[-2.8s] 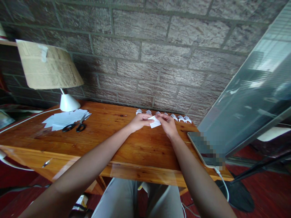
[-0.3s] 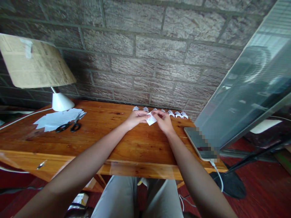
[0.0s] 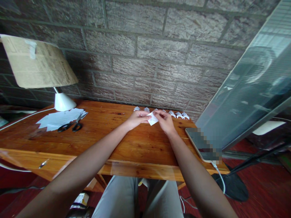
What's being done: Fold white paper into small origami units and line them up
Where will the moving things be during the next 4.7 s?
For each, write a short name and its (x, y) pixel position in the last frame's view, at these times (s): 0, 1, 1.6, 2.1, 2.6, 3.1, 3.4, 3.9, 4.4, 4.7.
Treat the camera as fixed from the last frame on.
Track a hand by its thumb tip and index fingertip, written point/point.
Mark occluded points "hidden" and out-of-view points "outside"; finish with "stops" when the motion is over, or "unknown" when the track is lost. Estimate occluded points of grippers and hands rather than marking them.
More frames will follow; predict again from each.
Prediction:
small folded white paper: (152, 119) (153, 118) (153, 117) (153, 116) (150, 113) (148, 112) stops
left hand: (152, 117)/(153, 115) (152, 118)/(154, 115) (153, 118)/(153, 112) (152, 117)/(152, 110) (150, 114)/(151, 109) (148, 110)/(149, 109) (147, 109)/(148, 110) (150, 113)/(150, 110) (148, 109)/(149, 109) (148, 109)/(148, 107)

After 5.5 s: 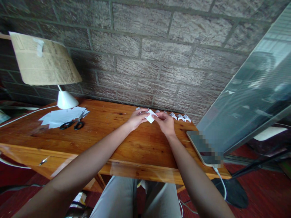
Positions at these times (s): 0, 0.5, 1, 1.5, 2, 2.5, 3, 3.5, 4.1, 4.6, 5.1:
right hand: (153, 115)/(154, 115) (154, 117)/(150, 114) (151, 119)/(146, 116) (153, 116)/(153, 112) (152, 115)/(152, 113) (151, 115)/(153, 114) (151, 116)/(152, 117) stops

